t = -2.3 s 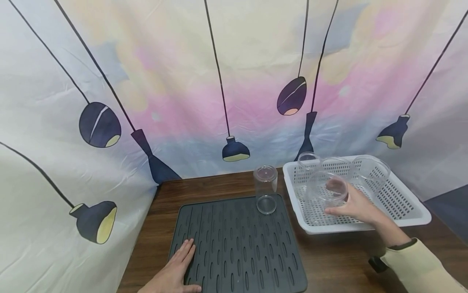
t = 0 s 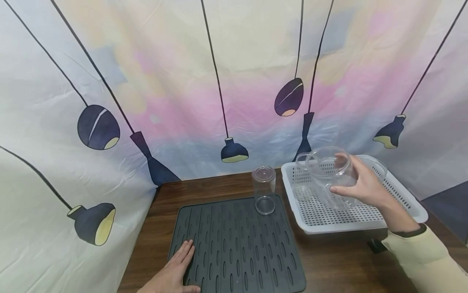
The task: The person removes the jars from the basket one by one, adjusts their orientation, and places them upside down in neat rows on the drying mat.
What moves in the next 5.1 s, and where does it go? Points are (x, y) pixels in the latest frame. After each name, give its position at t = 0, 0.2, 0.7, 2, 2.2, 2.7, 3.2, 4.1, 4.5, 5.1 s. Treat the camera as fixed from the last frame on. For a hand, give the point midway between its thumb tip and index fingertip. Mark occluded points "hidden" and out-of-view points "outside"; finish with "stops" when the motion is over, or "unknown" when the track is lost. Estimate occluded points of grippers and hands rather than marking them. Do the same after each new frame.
wide clear plastic jar: (332, 177) (330, 175) (325, 172) (309, 165) (308, 165) (304, 167) (300, 168) (295, 170) (292, 172) (289, 173)
left hand: (192, 267) (192, 267) (191, 267) (194, 257) (195, 252) (201, 234) (214, 219) (232, 200) (238, 193) (248, 186)
right hand: (327, 173) (326, 171) (320, 168) (305, 166) (304, 167) (301, 169) (296, 171) (291, 173) (288, 174) (285, 175)

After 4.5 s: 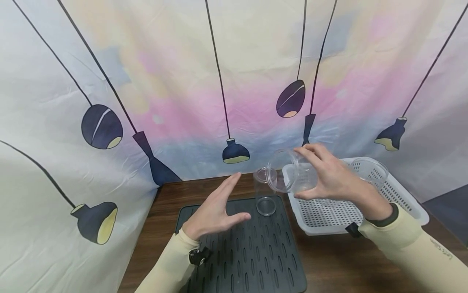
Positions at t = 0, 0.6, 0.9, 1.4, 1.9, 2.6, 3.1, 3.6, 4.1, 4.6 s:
wide clear plastic jar: (294, 173) (291, 174) (288, 176) (284, 177) (282, 179) (279, 181) (279, 182) (280, 181) (282, 180) (284, 179)
left hand: (240, 194) (250, 186) (254, 182) (258, 179) (260, 178) (263, 179) (261, 178) (258, 177) stops
right hand: (290, 175) (286, 176) (283, 177) (279, 180) (276, 182) (273, 184) (272, 183) (274, 179) (288, 167) (301, 162)

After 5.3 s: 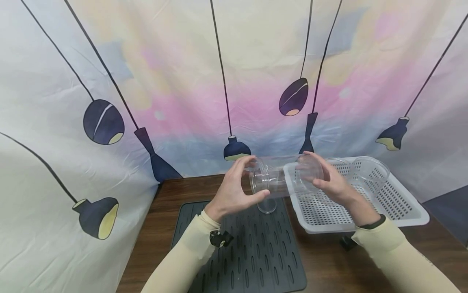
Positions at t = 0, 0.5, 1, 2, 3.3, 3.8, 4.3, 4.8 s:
wide clear plastic jar: (287, 177) (287, 176) (287, 176) (289, 182) (278, 200) (278, 205) (277, 209) (277, 211)
left hand: (257, 173) (256, 174) (256, 174) (240, 182) (213, 219) (205, 229) (200, 238) (195, 243)
right hand: (299, 166) (298, 168) (299, 166) (300, 166) (276, 188) (273, 195) (270, 200) (269, 202)

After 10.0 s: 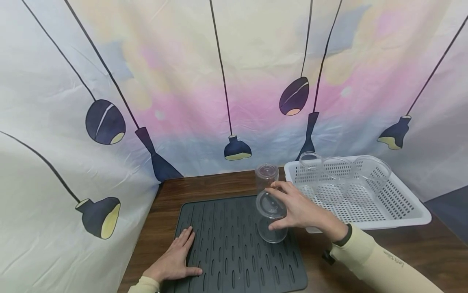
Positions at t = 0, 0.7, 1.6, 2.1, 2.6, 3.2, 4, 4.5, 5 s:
right hand: (261, 210) (264, 204) (280, 180) (292, 167) (300, 162) (305, 159) (304, 159) (300, 163) (296, 174)

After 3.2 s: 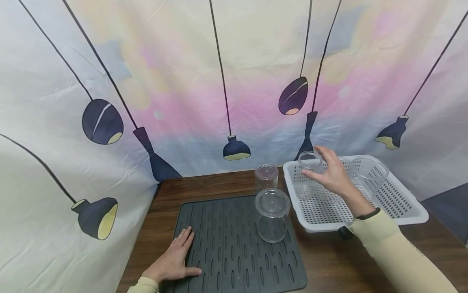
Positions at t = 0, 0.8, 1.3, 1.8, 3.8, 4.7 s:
slim clear plastic jar: (309, 173) (306, 173) (304, 175) (302, 176) (304, 163) (304, 156)
right hand: (304, 159) (303, 159) (299, 163) (295, 173) (300, 168) (303, 164)

